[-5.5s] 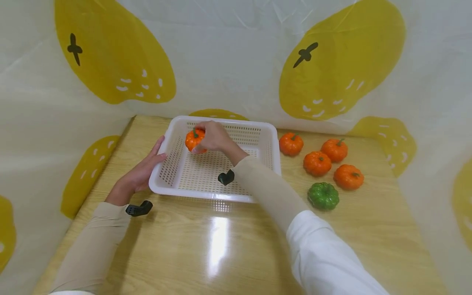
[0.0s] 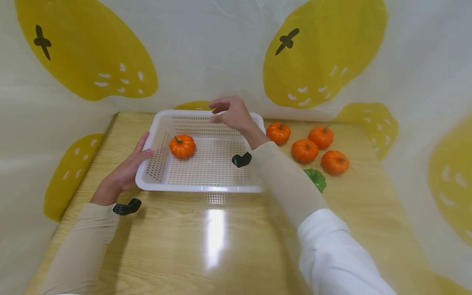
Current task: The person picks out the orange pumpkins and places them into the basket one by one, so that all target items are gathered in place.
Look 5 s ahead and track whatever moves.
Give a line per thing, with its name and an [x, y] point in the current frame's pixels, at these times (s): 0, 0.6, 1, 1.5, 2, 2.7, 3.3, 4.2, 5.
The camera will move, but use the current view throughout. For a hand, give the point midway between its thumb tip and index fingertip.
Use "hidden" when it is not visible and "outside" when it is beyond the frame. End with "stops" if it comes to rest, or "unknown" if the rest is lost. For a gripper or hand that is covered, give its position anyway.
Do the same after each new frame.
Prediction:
small orange pumpkin: [278, 134] [278, 134] [278, 134] [278, 134] [278, 134] [276, 133] [275, 128] [276, 119] [272, 114]
right hand: [213, 113] [249, 103] [266, 104] [280, 110] [286, 118] [279, 127] [277, 126] [279, 115] [275, 110]

